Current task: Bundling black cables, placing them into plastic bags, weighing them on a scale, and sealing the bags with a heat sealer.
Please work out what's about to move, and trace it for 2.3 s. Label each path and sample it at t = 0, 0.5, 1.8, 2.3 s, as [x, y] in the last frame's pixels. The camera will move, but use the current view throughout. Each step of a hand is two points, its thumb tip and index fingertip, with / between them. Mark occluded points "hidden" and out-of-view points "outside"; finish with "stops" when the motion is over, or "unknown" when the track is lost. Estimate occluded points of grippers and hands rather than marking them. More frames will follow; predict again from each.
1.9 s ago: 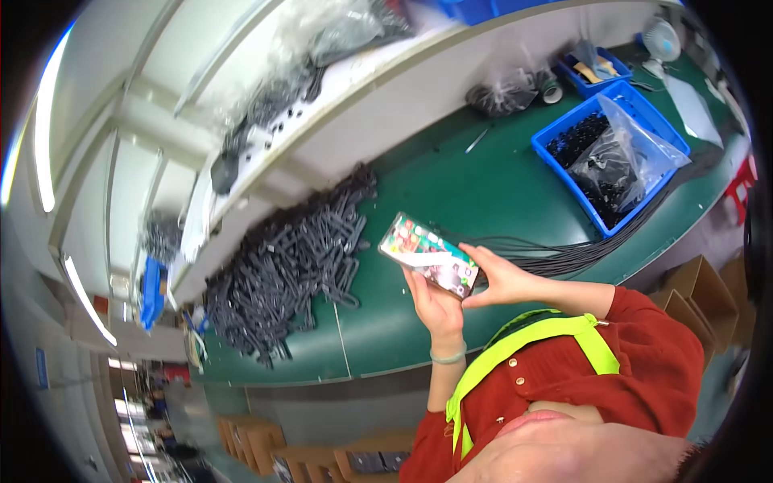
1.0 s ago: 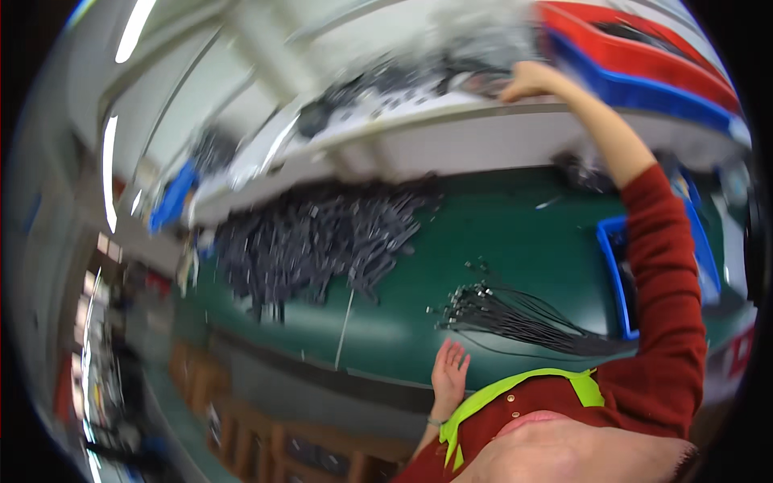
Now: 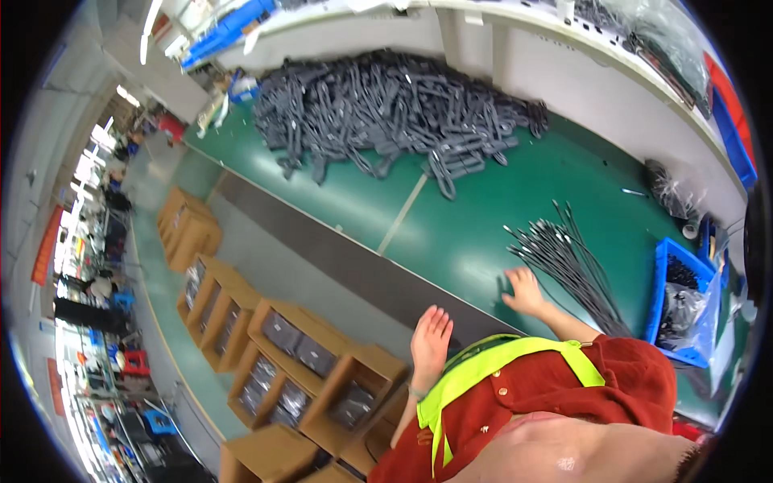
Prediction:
left hand: [427, 319]/[433, 309] [311, 323]/[315, 316] [288, 180]/[295, 178] [253, 171]/[258, 170]
right hand: [505, 297]/[507, 272] [418, 132]/[413, 98] outside outside

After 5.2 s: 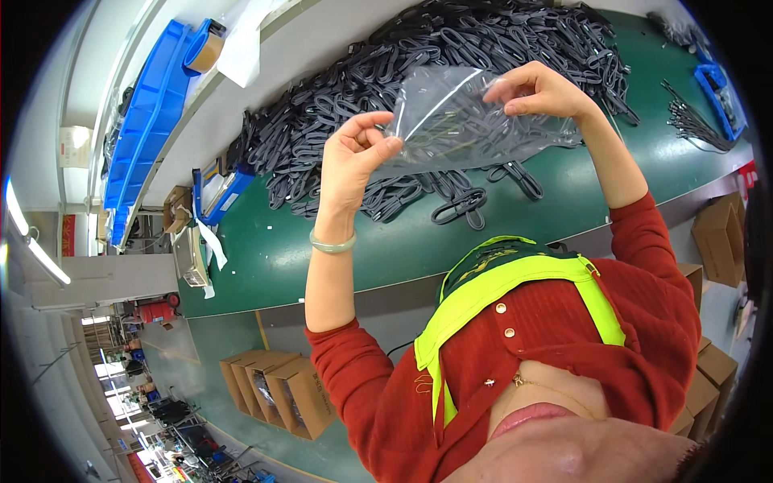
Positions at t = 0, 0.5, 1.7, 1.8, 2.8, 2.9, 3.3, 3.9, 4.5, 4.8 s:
clear plastic bag: [465, 123] [469, 149] [330, 332] [339, 320] [316, 223] [322, 213] [307, 216] [260, 258] [200, 235] [270, 268]
left hand: [395, 144]/[383, 111] [446, 199]/[431, 190] [335, 350]/[335, 342] [331, 334]/[335, 326] [280, 217]/[283, 216] [285, 211]/[286, 211] [281, 236]/[283, 226] [253, 258]/[246, 248] [194, 260]/[192, 260] [257, 279]/[253, 266]
right hand: [507, 115]/[479, 85] [447, 221]/[462, 214] [323, 359]/[338, 353] [324, 343]/[340, 340] [337, 222]/[347, 223] [362, 209]/[370, 211] [348, 208]/[351, 209] [261, 238]/[256, 227] [212, 209]/[202, 196] [242, 236]/[228, 230]

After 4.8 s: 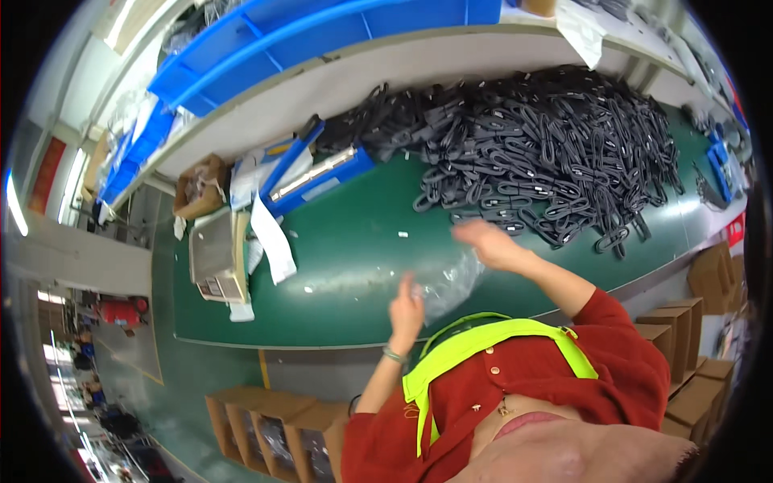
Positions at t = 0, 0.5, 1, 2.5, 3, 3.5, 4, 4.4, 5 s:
clear plastic bag: [449, 284] [424, 282] [413, 265] [403, 253] [402, 252] [390, 250] [405, 277] [428, 307] [371, 276]
bunch of coiled black cables: hidden hidden hidden hidden [357, 105] [372, 104] [434, 272] [464, 291] [452, 311]
left hand: [414, 300]/[414, 281] [395, 299]/[401, 301] [376, 295]/[386, 291] [373, 289]/[377, 291] [373, 288]/[375, 284] [368, 285]/[366, 271] [387, 247]/[395, 237] [399, 278]/[406, 270] [419, 289]/[421, 270]
right hand: [467, 228]/[447, 212] [418, 202]/[401, 193] [358, 129]/[348, 125] [340, 150]/[342, 144] [350, 121]/[353, 116] [381, 116]/[383, 108] [428, 288]/[416, 279] [464, 303]/[450, 290] [435, 307]/[430, 304]

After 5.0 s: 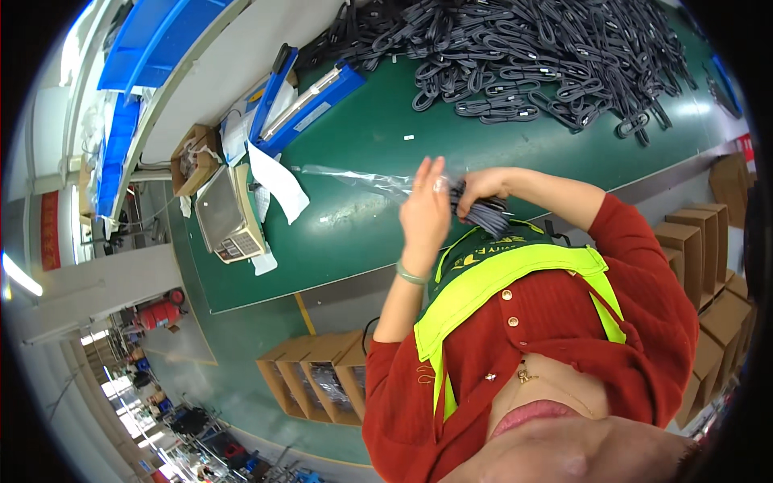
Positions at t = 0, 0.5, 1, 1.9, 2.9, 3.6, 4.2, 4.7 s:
clear plastic bag: [380, 185] [445, 162] [479, 183] [456, 193] [454, 196] [458, 191] [464, 186] [483, 162]
bunch of coiled black cables: [477, 208] [439, 156] [469, 165] [463, 167] [465, 166] [468, 163] [467, 160] hidden
bunch of coiled black cables: hidden hidden hidden [480, 111] [501, 114] [540, 92] [563, 72] [468, 215]
left hand: [436, 188]/[434, 167] [460, 218]/[464, 196] [424, 193]/[431, 179] [405, 232]/[409, 233] [409, 231]/[400, 203] [406, 222]/[399, 198] [407, 207]/[392, 183] [432, 157]/[439, 145]
right hand: [457, 207]/[451, 204] [434, 154]/[429, 158] [446, 202]/[442, 197] [492, 117]/[490, 104] [504, 113]/[500, 105] [547, 93]/[539, 80] [559, 86]/[553, 76] [463, 226]/[452, 219]

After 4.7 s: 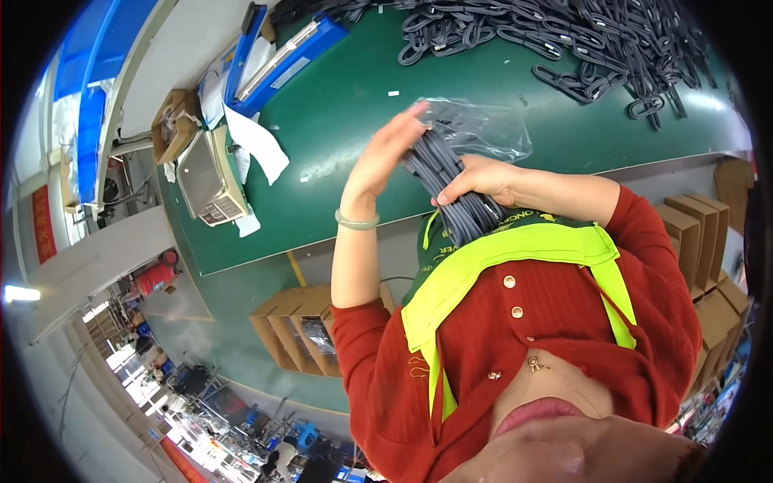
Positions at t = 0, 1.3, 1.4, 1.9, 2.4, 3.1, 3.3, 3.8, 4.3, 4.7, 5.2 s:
clear plastic bag: [473, 130] [460, 160] [456, 157] [484, 157] [491, 149] [484, 149] [486, 150] [484, 150] [499, 114] [502, 128] [494, 144]
bunch of coiled black cables: [453, 187] [446, 171] [435, 164] [489, 154] [500, 143] [493, 145] [494, 145] [498, 145] hidden hidden hidden
bunch of coiled black cables: hidden hidden hidden hidden [597, 67] [572, 75] [573, 83] [543, 75] [471, 168] [468, 192] [454, 152]
left hand: [413, 122]/[425, 107] [434, 197]/[417, 145] [430, 201]/[407, 150] [441, 200]/[416, 133] [447, 191]/[434, 134] [441, 197]/[429, 144] [444, 196]/[430, 143] [444, 192]/[426, 141] [407, 95]/[436, 95] [444, 118]/[448, 105] [429, 179]/[430, 126]
right hand: [446, 200]/[435, 189] [434, 160]/[434, 160] [426, 160]/[420, 156] [588, 75]/[585, 65] [600, 73]/[600, 64] [583, 85]/[580, 67] [584, 94]/[581, 75] [550, 86]/[556, 75] [471, 176]/[450, 165] [455, 207]/[439, 189] [460, 170]/[462, 125]

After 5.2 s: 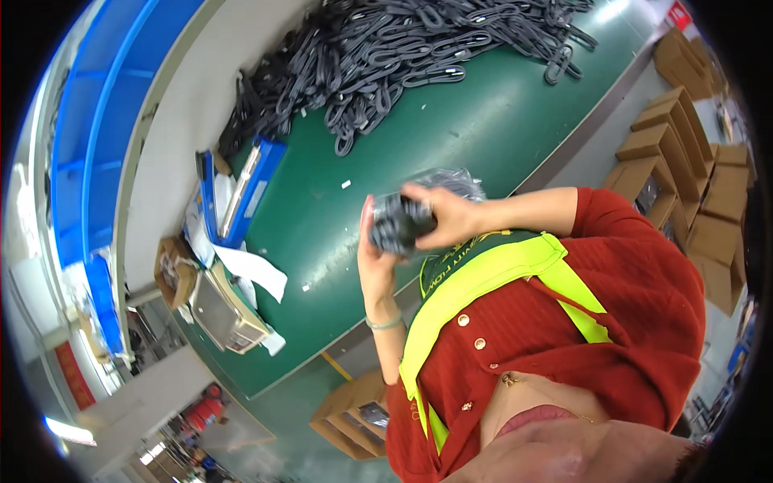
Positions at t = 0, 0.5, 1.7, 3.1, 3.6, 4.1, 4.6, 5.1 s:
clear plastic bag: [437, 193] [437, 214] [426, 198] [427, 198] [429, 193] [433, 198] [450, 212] [450, 214]
bunch of coiled black cables: [401, 222] [429, 217] [429, 198] [434, 198] [433, 190] [432, 197] hidden hidden
bunch of coiled black cables: hidden hidden [398, 58] [404, 18] [452, 9] [421, 60] [442, 221] [431, 215]
left hand: [399, 251]/[379, 206] [422, 255]/[402, 213] [404, 256]/[379, 225] [399, 254]/[380, 225] [399, 252]/[380, 218] [417, 251]/[382, 212] [433, 262]/[400, 223] [430, 259]/[401, 211]
right hand: [415, 234]/[396, 198] [439, 228]/[421, 209] [405, 58]/[395, 46] [424, 16]/[424, 8] [459, 14]/[462, 9] [422, 98]/[396, 88] [468, 218]/[456, 207] [437, 235]/[417, 208]

